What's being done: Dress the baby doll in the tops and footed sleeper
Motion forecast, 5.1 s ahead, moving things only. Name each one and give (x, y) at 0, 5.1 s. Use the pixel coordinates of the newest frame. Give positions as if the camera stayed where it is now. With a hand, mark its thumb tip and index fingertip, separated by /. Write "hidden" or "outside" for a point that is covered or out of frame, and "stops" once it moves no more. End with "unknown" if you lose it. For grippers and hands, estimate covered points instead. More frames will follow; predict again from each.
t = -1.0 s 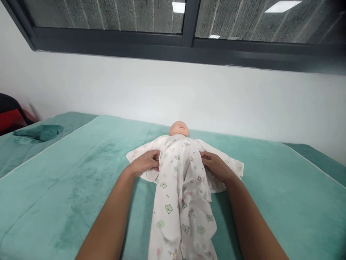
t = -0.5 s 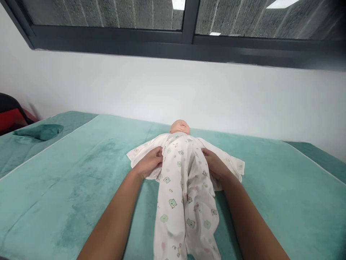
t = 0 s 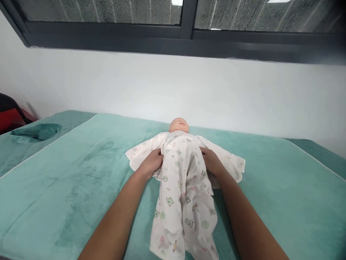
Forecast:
left hand: (171, 158)/(172, 156) (167, 151)/(163, 151)

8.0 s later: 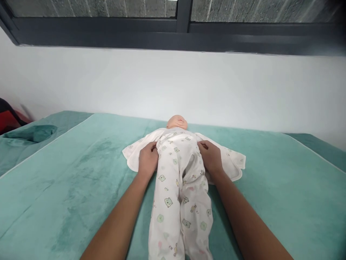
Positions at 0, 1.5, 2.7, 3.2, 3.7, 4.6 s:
white patterned baby pants: (181, 188) (178, 183) (178, 193) (180, 202) (175, 213) (177, 201)
left hand: (156, 148)/(162, 143) (168, 131)/(167, 134) (149, 171)/(155, 169) (163, 243)/(154, 253) (141, 248)/outside (142, 244)/outside
right hand: (199, 145)/(196, 146) (184, 135)/(186, 137) (200, 164)/(198, 157) outside outside (173, 139)/(171, 139)

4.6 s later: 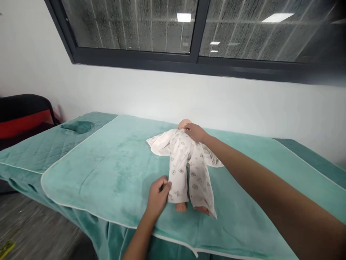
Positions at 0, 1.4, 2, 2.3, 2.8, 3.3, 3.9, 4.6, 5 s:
left hand: (171, 183)/(166, 192) (173, 168)/(172, 174) (174, 167)/(175, 168) (167, 167)/(170, 168) (170, 166)/(172, 172) (170, 166)/(171, 172) (169, 165)/(168, 167) (174, 206)/(178, 198) (170, 213)/(175, 211)
right hand: (186, 131)/(184, 132) (180, 128)/(180, 130) (176, 130)/(178, 130) (174, 130)/(177, 128) (173, 135)/(175, 135) (173, 138)/(173, 138) (173, 142)/(171, 139) (190, 200)/(186, 204) (196, 219)/(188, 218)

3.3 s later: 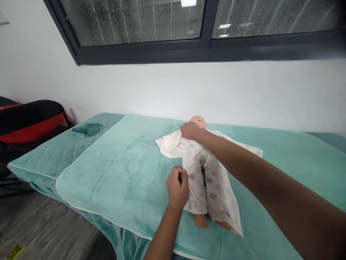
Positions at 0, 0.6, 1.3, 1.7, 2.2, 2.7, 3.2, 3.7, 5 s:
white patterned baby pants: (205, 173) (207, 179) (224, 183) (232, 192) (230, 186) (233, 187) (230, 183) (230, 185) (211, 172)
white long-sleeved baby top: (177, 143) (177, 143) (177, 143) (177, 143) (177, 143) (177, 143) (177, 143) (177, 143) (208, 137)
left hand: (184, 171)/(185, 178) (183, 170)/(182, 172) (192, 218)/(196, 210) (188, 228)/(194, 226) (228, 236)/(233, 224) (228, 227)/(236, 231) (235, 232)/(239, 224) (227, 227)/(228, 216) (187, 157)/(189, 153)
right hand: (184, 137)/(185, 137) (185, 143)/(183, 139) (211, 214)/(206, 218) (222, 240)/(212, 239) (240, 229)/(234, 223) (247, 234)/(242, 225) (247, 232)/(242, 228) (243, 231)/(240, 229) unknown

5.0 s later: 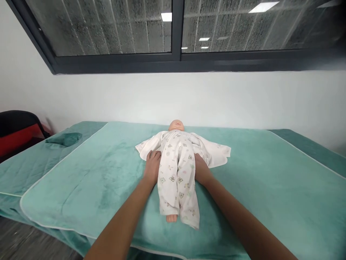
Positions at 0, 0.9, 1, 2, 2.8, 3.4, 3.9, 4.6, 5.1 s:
white patterned baby pants: (178, 173) (174, 171) (174, 172) (175, 183) stops
white long-sleeved baby top: (184, 141) (186, 143) (185, 143) (180, 149) (169, 152) (172, 152) (172, 154) (170, 156) (170, 149)

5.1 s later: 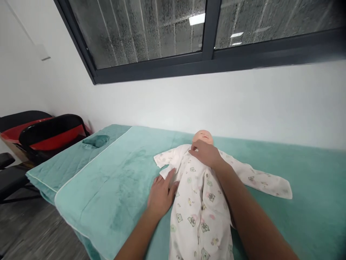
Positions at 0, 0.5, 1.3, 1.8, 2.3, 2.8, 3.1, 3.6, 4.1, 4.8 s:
white long-sleeved baby top: (199, 171) (204, 170) (203, 169) (204, 170) (204, 162) (202, 166) (202, 169) (200, 174) (203, 171) (204, 173)
left hand: (175, 182)/(175, 168) (194, 192)/(211, 189) (178, 188)/(182, 189) (175, 185)/(179, 186) (158, 161)/(159, 156) (162, 163)/(162, 156) (156, 161)/(160, 159) (156, 155)/(154, 152) (151, 157)/(154, 151) (206, 140)/(204, 148)
right hand: (191, 150)/(193, 153) (192, 148)/(194, 143) (204, 145)/(203, 141) (208, 146)/(205, 141) (186, 183)/(182, 178) unknown

